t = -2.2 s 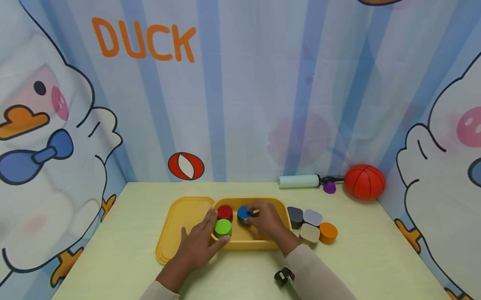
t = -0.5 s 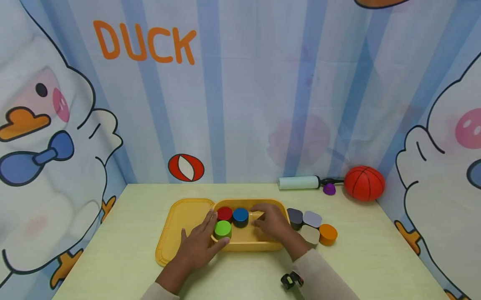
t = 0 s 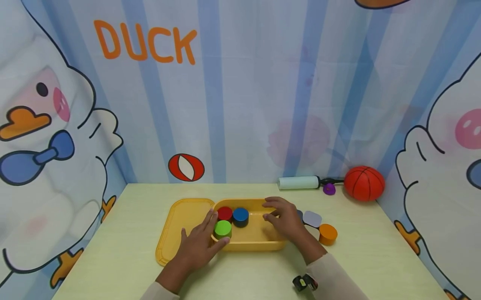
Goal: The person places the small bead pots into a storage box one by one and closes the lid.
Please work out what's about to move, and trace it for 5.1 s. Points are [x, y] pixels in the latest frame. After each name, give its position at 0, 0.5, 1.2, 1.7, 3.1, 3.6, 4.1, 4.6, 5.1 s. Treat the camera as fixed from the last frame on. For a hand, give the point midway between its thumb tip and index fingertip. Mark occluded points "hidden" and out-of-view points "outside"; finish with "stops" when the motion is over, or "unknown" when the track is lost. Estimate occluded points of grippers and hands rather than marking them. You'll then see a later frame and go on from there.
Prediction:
orange round bead pot: [328, 234] [328, 234] [328, 234] [328, 234] [327, 233] [327, 233] [331, 232] [333, 227] [332, 220]
right hand: [261, 206] [271, 205] [294, 208] [309, 212] [317, 227] [316, 227] [321, 224] [326, 218] [326, 212]

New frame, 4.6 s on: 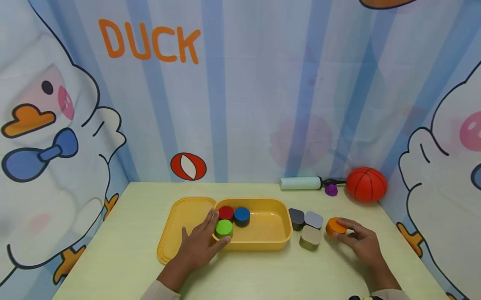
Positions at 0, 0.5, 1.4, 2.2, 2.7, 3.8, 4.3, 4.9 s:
orange round bead pot: [335, 227] [334, 221] [311, 213] [283, 212] [270, 213] [252, 228] [248, 230] [241, 230]
right hand: [327, 219] [328, 213] [306, 208] [281, 208] [269, 208] [250, 222] stops

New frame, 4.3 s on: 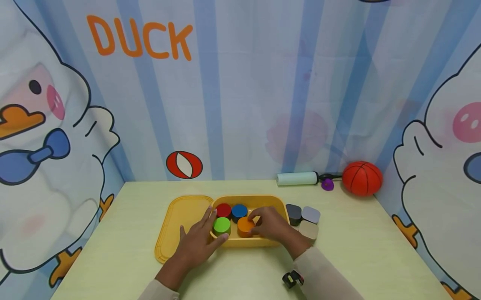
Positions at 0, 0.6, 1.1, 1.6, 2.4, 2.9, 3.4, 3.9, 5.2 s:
right hand: [246, 222] [245, 221] [254, 215] [264, 210] [288, 209] [304, 206] [308, 209] [309, 209] [306, 212]

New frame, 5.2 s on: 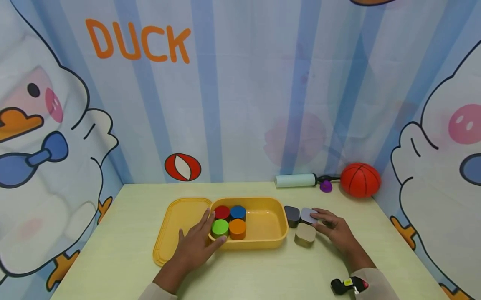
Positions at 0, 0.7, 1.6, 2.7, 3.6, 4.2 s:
light gray square bead pot: [308, 216] [311, 216] [314, 211] [298, 205] [273, 207] [263, 208]
right hand: [305, 214] [308, 211] [310, 206] [297, 201] [276, 203] [266, 205]

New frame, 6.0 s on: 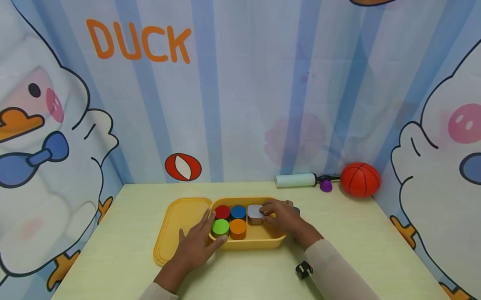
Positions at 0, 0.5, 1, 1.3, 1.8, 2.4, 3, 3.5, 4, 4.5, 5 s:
right hand: [259, 210] [260, 209] [267, 206] [272, 206] [285, 208] [296, 214] [297, 215] [291, 208] stops

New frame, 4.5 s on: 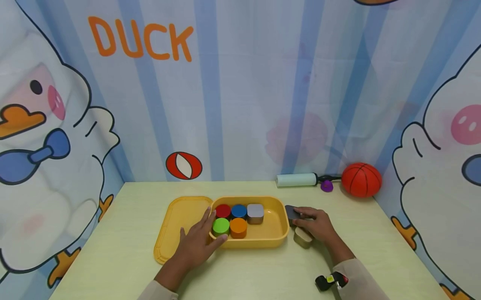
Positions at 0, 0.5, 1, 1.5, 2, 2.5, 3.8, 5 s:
dark gray square bead pot: [292, 214] [292, 214] [295, 208] [297, 202] [292, 200] [275, 208] [260, 224] [256, 228]
right hand: [289, 210] [291, 209] [295, 203] [297, 198] [292, 197] [277, 205] [262, 216] [261, 222]

